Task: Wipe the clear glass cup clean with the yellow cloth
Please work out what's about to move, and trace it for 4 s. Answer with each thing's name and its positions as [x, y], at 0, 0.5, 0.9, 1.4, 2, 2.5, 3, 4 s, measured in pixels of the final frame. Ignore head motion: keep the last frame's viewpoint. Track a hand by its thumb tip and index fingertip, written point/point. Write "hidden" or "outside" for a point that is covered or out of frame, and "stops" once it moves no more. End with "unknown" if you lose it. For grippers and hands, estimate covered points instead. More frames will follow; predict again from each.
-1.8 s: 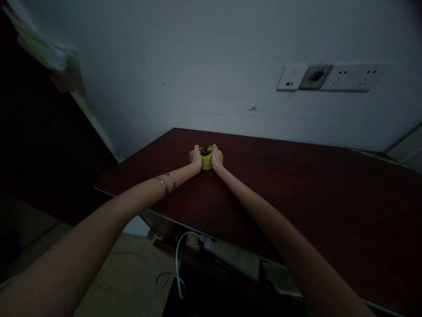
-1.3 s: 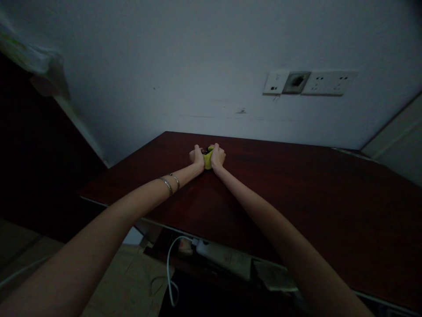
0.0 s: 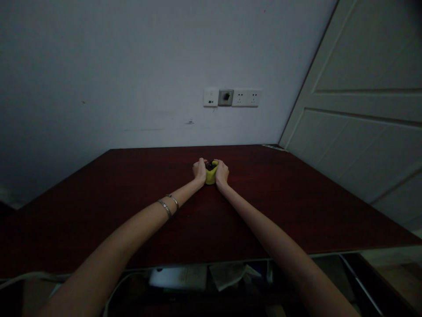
yellow cloth with black trim: [210, 176] [208, 177] [208, 177] [207, 178] [205, 172] [214, 145] [218, 147] [229, 155]
left hand: [202, 159]/[208, 161] [199, 161]/[205, 163] [199, 161]/[205, 164] [196, 161]/[202, 163] [190, 148]/[193, 147] [213, 143]/[212, 135] [213, 145]/[214, 141] [211, 181]/[205, 170]
right hand: [220, 161]/[213, 160] [217, 162]/[210, 161] [211, 161]/[212, 160] [213, 161]/[210, 159] [212, 166]/[211, 167] [220, 134]/[221, 135] [218, 151]/[220, 139] [230, 152]/[228, 151]

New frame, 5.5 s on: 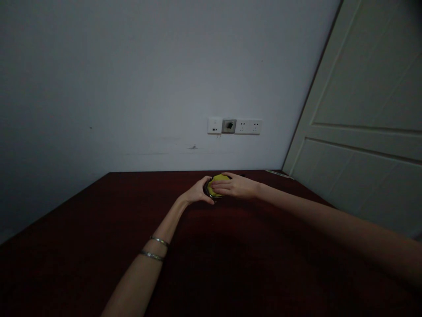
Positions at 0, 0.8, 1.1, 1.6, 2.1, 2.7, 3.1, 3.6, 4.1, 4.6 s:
yellow cloth with black trim: [219, 184] [213, 190] [215, 187] [234, 176] [219, 170] [211, 187] [213, 186] [212, 185] [208, 194] [210, 192]
clear glass cup: [210, 188] [209, 188] [208, 185] [209, 188] [206, 187] [206, 198] [204, 194] [202, 189] stops
left hand: [215, 205]/[216, 181] [214, 202]/[214, 180] [216, 200]/[212, 177] [211, 191]/[206, 181] [197, 174]/[212, 182] [207, 182]/[215, 191] unknown
right hand: [225, 194]/[213, 194] [216, 193]/[212, 194] [219, 189]/[217, 188] [237, 178]/[230, 172] [228, 181]/[217, 169] [217, 204]/[206, 205] [215, 199]/[205, 198] [213, 200]/[205, 195] [211, 198]/[203, 198] [214, 194]/[209, 190]

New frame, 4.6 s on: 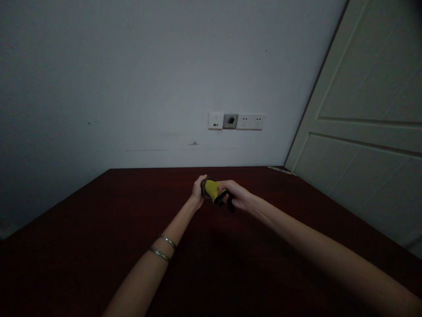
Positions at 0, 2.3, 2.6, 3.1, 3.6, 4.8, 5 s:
yellow cloth with black trim: [214, 191] [208, 193] [211, 193] [218, 191] [222, 178] [216, 187] [208, 188]
right hand: [218, 193]/[213, 190] [214, 198]/[209, 197] [211, 196]/[207, 196] [224, 190]/[215, 191] [226, 190]/[212, 183] [216, 202]/[212, 197] [212, 198]/[207, 194]

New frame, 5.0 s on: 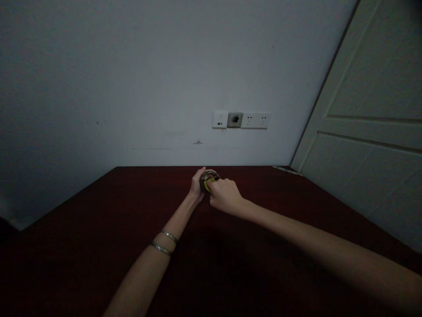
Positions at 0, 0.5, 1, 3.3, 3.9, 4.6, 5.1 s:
yellow cloth with black trim: [210, 184] [215, 192] [217, 176] [235, 157] [222, 163] [223, 161] [220, 164]
clear glass cup: [209, 180] [207, 182] [207, 192] [201, 170] [217, 179] [216, 175] [208, 170]
left hand: [205, 168]/[214, 173] [205, 169]/[213, 174] [211, 175]/[219, 189] [198, 164]/[211, 167] [217, 160]/[230, 178] [210, 158]/[225, 170] [199, 161]/[210, 160]
right hand: [214, 194]/[209, 190] [215, 191]/[206, 187] [219, 196]/[206, 192] [235, 155]/[230, 152] [228, 171]/[215, 160] [229, 167]/[216, 161] [226, 171]/[213, 167]

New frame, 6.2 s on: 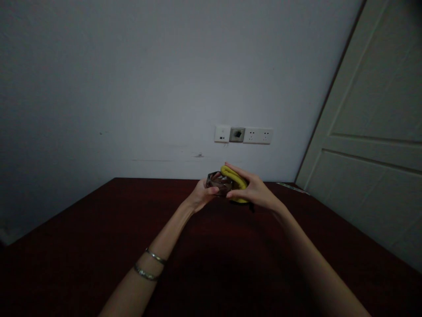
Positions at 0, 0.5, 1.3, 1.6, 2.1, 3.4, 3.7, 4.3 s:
yellow cloth with black trim: [236, 181] [230, 178] [234, 176] [229, 176] [229, 177] [229, 180] [230, 187] [228, 176]
clear glass cup: [219, 184] [217, 180] [222, 181] [219, 179] [219, 177] [216, 177] stops
left hand: [220, 190]/[225, 176] [226, 187]/[219, 172] [223, 190]/[222, 167] [226, 192]/[220, 170] [231, 188]/[216, 169] [227, 188]/[215, 168] [222, 187]/[211, 167] [226, 187]/[212, 169]
right hand: [226, 195]/[224, 165] [221, 200]/[222, 166] [229, 193]/[224, 165] [227, 192]/[223, 166] [228, 192]/[224, 166] [232, 190]/[222, 168] [236, 198]/[219, 181] [235, 184]/[222, 168]

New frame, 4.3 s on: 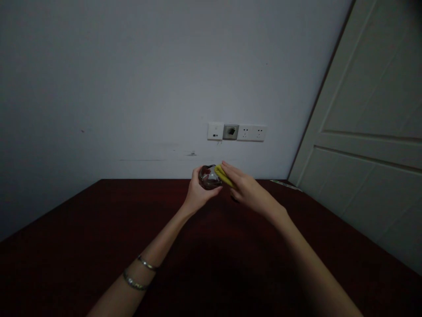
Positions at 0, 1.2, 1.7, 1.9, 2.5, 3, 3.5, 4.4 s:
yellow cloth with black trim: [224, 176] [234, 197] [220, 194] [222, 193] [234, 194] [234, 187] [243, 174] [235, 181]
clear glass cup: [210, 178] [212, 190] [220, 208] [219, 206] [209, 191] [209, 182] [213, 177] [215, 175]
left hand: [222, 188]/[207, 168] [217, 210]/[222, 179] [215, 226]/[231, 203] [216, 225]/[232, 199] [208, 208]/[214, 174] [216, 199]/[208, 164] [221, 194]/[216, 165] [221, 189]/[213, 160]
right hand: [232, 185]/[217, 167] [249, 202]/[219, 192] [224, 199]/[204, 191] [228, 198]/[206, 190] [243, 201]/[219, 188] [239, 196]/[217, 180] [244, 176]/[236, 161] [227, 169]/[225, 174]

